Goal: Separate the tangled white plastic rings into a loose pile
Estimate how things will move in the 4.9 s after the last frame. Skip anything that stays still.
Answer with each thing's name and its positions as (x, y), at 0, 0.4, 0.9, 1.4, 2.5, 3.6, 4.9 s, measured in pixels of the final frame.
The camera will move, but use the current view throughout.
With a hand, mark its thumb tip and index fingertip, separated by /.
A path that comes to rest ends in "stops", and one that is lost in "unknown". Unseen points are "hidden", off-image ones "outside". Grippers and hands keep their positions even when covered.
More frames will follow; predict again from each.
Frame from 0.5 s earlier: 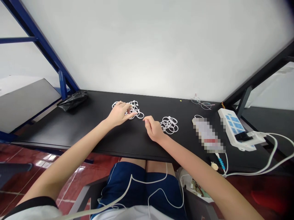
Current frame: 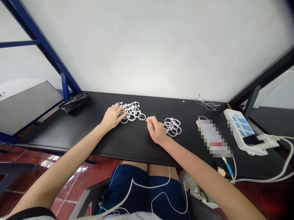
white plastic ring: hidden hidden hidden (161, 126) (157, 117) (152, 117) (149, 114)
left hand: (127, 114)/(124, 112) (124, 110)/(124, 111) (164, 136)/(167, 128) (159, 130)/(160, 129) (155, 122)/(156, 122) (152, 110)/(145, 120) (148, 109)/(150, 115)
right hand: (148, 121)/(145, 122) (151, 119)/(148, 119) (176, 106)/(171, 107) (174, 106)/(169, 108) (156, 113)/(158, 113) (153, 120)/(153, 115) (160, 116)/(156, 114)

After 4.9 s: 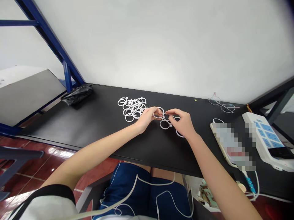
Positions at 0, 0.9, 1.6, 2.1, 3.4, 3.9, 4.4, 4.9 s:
white plastic ring: (158, 114) (156, 115) (152, 116) (152, 115) (152, 115) (156, 114) (157, 116) (158, 113)
left hand: (158, 108)/(159, 115) (160, 108)/(160, 115) (159, 110)/(156, 119) (154, 105)/(155, 117) (153, 104)/(156, 117) (163, 108)/(158, 117) (167, 115)/(158, 122) (162, 114)/(160, 112)
right hand: (170, 116)/(166, 114) (161, 119)/(160, 119) (157, 121)/(156, 121) (159, 122)/(158, 125) (158, 123)/(157, 126) (162, 118)/(161, 122) (165, 115)/(164, 118) (168, 117)/(167, 111)

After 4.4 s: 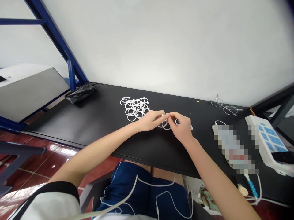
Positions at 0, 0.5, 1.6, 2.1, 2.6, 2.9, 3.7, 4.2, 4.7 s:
white plastic ring: (169, 117) (169, 117) (166, 114) (161, 113) (159, 114) stops
left hand: (169, 116)/(160, 123) (164, 114)/(162, 112) (160, 114)/(159, 114) (164, 112)/(166, 105) (161, 109)/(163, 115) (163, 110)/(164, 115) (159, 108)/(162, 115) (163, 107)/(163, 112) (163, 109)/(161, 115)
right hand: (167, 116)/(166, 119) (170, 118)/(169, 111) (169, 118)/(167, 115) (166, 115)/(168, 112) (164, 118)/(165, 114) (164, 119)/(165, 115) (163, 118)/(161, 119) (165, 117)/(163, 119) (165, 118)/(168, 125)

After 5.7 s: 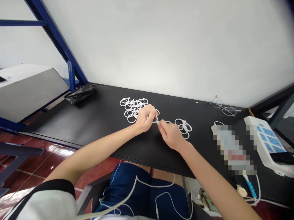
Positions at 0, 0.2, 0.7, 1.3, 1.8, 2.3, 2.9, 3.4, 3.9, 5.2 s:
white plastic ring: (168, 124) (168, 124) (168, 124) (168, 124) (168, 124) (168, 124) (170, 120) (166, 114) (163, 114) (162, 111)
left hand: (155, 110)/(156, 120) (155, 109)/(156, 120) (155, 109)/(156, 119) (162, 109)/(159, 116) (164, 115)/(155, 114) (158, 114)/(155, 111) (158, 112)/(159, 113) (164, 117)/(165, 114) (163, 115)/(164, 116) (167, 116)/(166, 108)
right hand: (159, 124)/(159, 130) (158, 124)/(159, 131) (159, 124)/(159, 131) (162, 120)/(163, 126) (165, 118)/(166, 124) (160, 125)/(164, 124) (166, 118)/(166, 119) (167, 117)/(167, 117) stops

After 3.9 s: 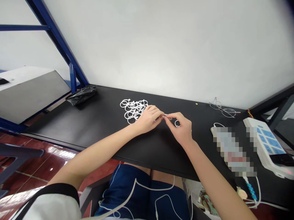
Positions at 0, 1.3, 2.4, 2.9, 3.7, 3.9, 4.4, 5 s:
white plastic ring: (163, 116) (162, 113) (159, 119) (161, 120) (161, 121) (162, 120) (161, 118) (156, 117)
left hand: (163, 116)/(164, 117) (167, 117)/(166, 110) (159, 109)/(161, 119) (162, 111)/(163, 121) (161, 112)/(162, 121) (161, 110)/(161, 121) (160, 108)/(161, 119) (159, 116)/(152, 110)
right hand: (167, 118)/(166, 119) (169, 117)/(168, 117) (166, 121)/(166, 127) (168, 122)/(167, 128) (168, 121)/(167, 128) (169, 121)/(168, 128) (186, 116)/(181, 125) (191, 115)/(184, 117)

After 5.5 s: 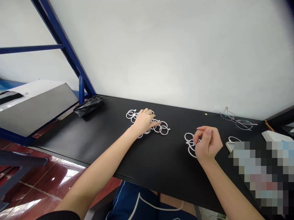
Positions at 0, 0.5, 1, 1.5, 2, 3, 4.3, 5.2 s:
white plastic ring: hidden (194, 144) (194, 144) (194, 144) (192, 141) (191, 133) (174, 130) (172, 125)
left hand: (162, 123)/(154, 120) (166, 125)/(165, 128) (169, 131)/(168, 135) (172, 136)/(170, 139) (172, 136)/(170, 139) (175, 138)/(172, 139) (178, 135)/(176, 124) (175, 132)/(175, 121)
right hand: (207, 129)/(198, 130) (210, 120)/(213, 121) (195, 133)/(192, 129) (197, 141)/(187, 132) (193, 138)/(187, 133) (189, 130)/(195, 128) (182, 128)/(181, 129) (181, 131)/(179, 132)

